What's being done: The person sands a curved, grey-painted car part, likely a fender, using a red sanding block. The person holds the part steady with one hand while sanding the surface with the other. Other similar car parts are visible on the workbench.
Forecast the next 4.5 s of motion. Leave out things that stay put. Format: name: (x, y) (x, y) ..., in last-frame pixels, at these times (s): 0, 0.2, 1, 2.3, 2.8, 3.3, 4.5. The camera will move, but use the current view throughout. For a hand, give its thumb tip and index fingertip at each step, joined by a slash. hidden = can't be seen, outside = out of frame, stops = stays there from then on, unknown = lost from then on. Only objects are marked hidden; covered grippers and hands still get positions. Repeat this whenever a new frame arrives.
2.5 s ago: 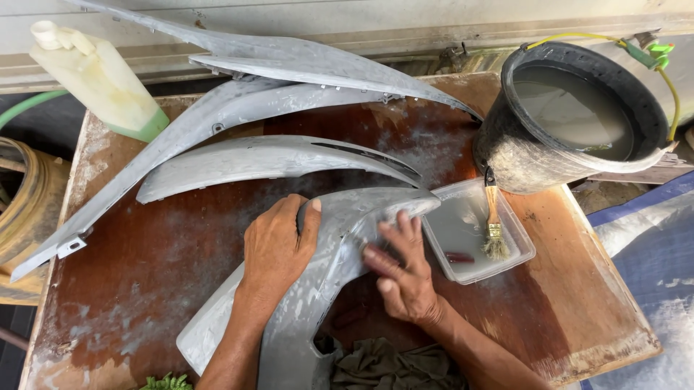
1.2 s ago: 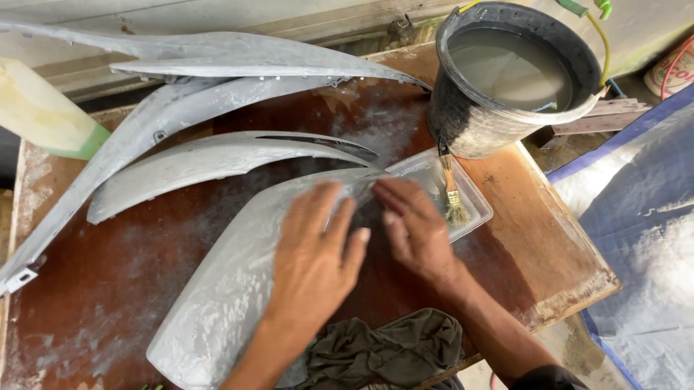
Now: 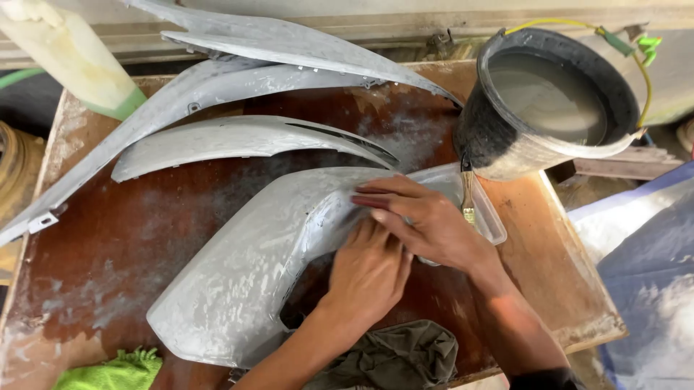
red sanding block: (371, 200) (366, 193) (342, 226) (369, 180) (383, 175) (339, 204) (314, 239)
wide curved grey fender panel: (266, 265) (262, 259) (279, 262) (281, 262) (282, 265) (277, 272) (262, 290)
left hand: (404, 249)/(396, 234) (351, 248)/(345, 227) (285, 196)/(278, 173) (287, 202)/(276, 177) (287, 203)/(276, 179) (268, 191)/(272, 221) (260, 195)/(262, 228)
right hand: (378, 217)/(360, 201) (369, 211)/(358, 197) (340, 244)/(326, 215) (366, 193)/(362, 178) (378, 186)/(374, 178) (335, 219)/(324, 196) (311, 253)/(311, 256)

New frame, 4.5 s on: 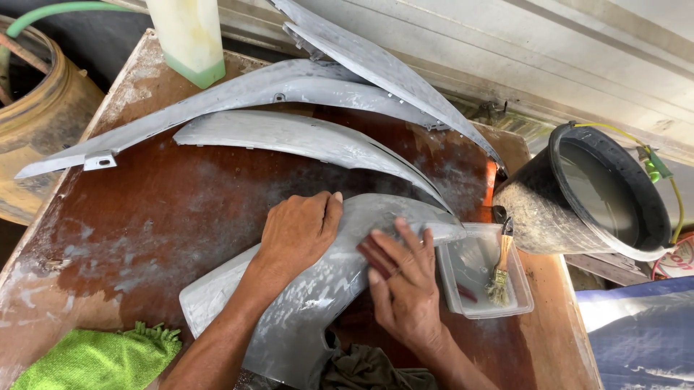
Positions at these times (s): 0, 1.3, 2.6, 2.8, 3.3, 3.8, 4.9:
red sanding block: (376, 256) (391, 214) (397, 203) (368, 208) (370, 201) (391, 202) (402, 209)
left hand: (334, 198)/(322, 229) (333, 199)/(325, 227) (337, 199)/(333, 216) stops
right hand: (371, 269)/(366, 271) (389, 220)/(380, 233) (398, 211)/(394, 232) (366, 218)/(363, 224) (368, 213)/(369, 227) (390, 206)/(380, 221) (398, 219)/(392, 228)

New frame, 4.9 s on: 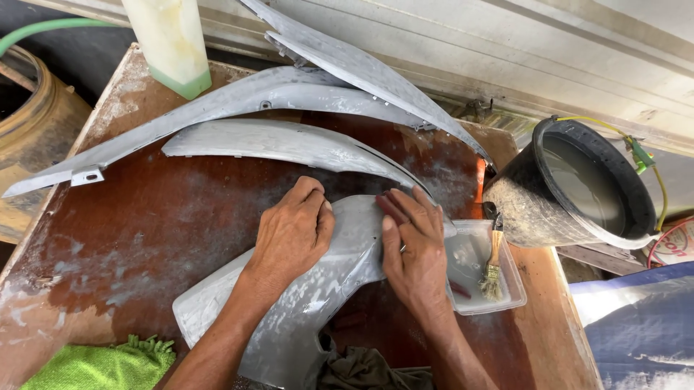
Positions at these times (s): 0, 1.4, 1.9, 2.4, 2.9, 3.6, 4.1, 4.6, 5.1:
red sanding block: (390, 209) (372, 230) (377, 213) (382, 205) (364, 215) (376, 200) (370, 206) (360, 224) (376, 224)
right hand: (387, 219)/(382, 228) (370, 235)/(369, 251) (379, 222)/(380, 242) (386, 213)/(380, 236) (361, 223)/(361, 238) (373, 210)/(376, 232) (370, 215)/(366, 232) (358, 235)/(354, 242) (373, 231)/(366, 239)

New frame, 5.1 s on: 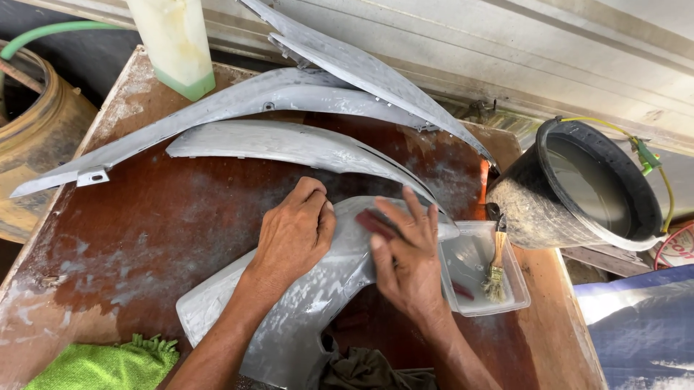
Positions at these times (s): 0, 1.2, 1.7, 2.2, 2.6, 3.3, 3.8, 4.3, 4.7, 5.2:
red sanding block: (375, 224) (387, 228) (404, 217) (398, 210) (391, 208) (380, 208) (382, 202) (373, 208) (370, 208) (361, 212)
right hand: (371, 231)/(365, 239) (386, 236)/(372, 231) (405, 225)/(388, 236) (399, 218)/(393, 242) (392, 217)/(389, 239) (382, 215)/(381, 243) (385, 210)/(379, 229) (371, 218)/(373, 240) (367, 218)/(371, 238) (359, 224)/(357, 231)

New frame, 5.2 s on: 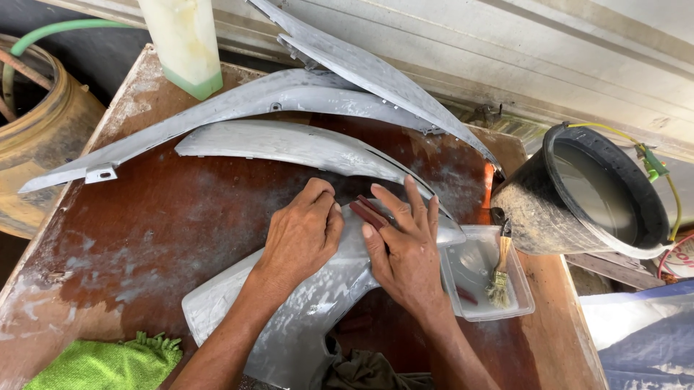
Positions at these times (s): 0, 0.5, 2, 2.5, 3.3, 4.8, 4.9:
red sanding block: (369, 213) (391, 205) (405, 202) (391, 205) (389, 215) (374, 214) (382, 210)
wide curved grey fender panel: (312, 294) (314, 295) (341, 273) (342, 271) (341, 270) (325, 298) (324, 297)
left hand: (333, 204)/(329, 222) (333, 202)/(331, 221) (363, 219)/(353, 191) (360, 223)/(359, 190) (364, 220)/(369, 193) (344, 214)/(350, 180) (344, 213)/(350, 181)
right hand: (367, 225)/(365, 232) (392, 215)/(385, 239) (404, 213)/(393, 203) (387, 220)/(382, 215) (387, 230)/(374, 228) (371, 226)/(375, 242) (379, 222)/(382, 236)

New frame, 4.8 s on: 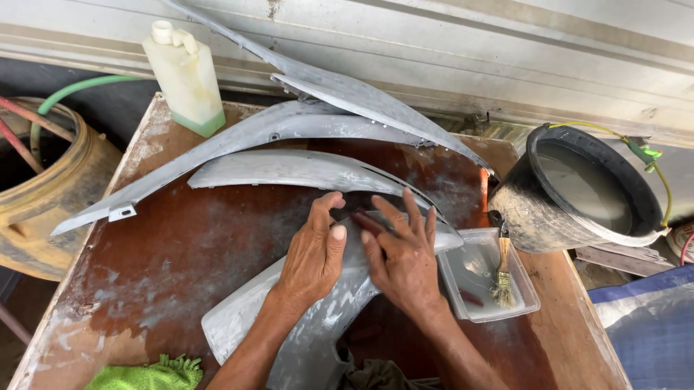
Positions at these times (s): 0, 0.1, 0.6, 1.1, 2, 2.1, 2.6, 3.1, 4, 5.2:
red sanding block: (368, 223) (375, 218) (371, 221) (372, 231) (384, 251) (392, 236) (399, 227) (398, 236) (427, 224) (431, 223)
wide curved grey fender panel: (325, 303) (324, 303) (323, 303) (323, 304) (320, 303) (320, 303) (320, 304) (321, 303) (324, 303) (331, 284)
left hand: (335, 224)/(341, 194) (335, 224)/(341, 194) (336, 226)/(342, 197) (337, 228)/(343, 196) (346, 229)/(348, 200) (345, 228)/(348, 201) (339, 225)/(350, 199) (344, 229)/(350, 204) (368, 235)/(367, 213) (360, 236)/(360, 213)
right hand: (365, 234)/(372, 249) (372, 230)/(378, 243) (366, 231)/(369, 244) (368, 242)/(372, 254) (381, 264)/(374, 252) (389, 248)/(383, 265) (399, 238)/(389, 249) (396, 251)/(388, 235) (428, 232)/(417, 253) (427, 235)/(417, 221)

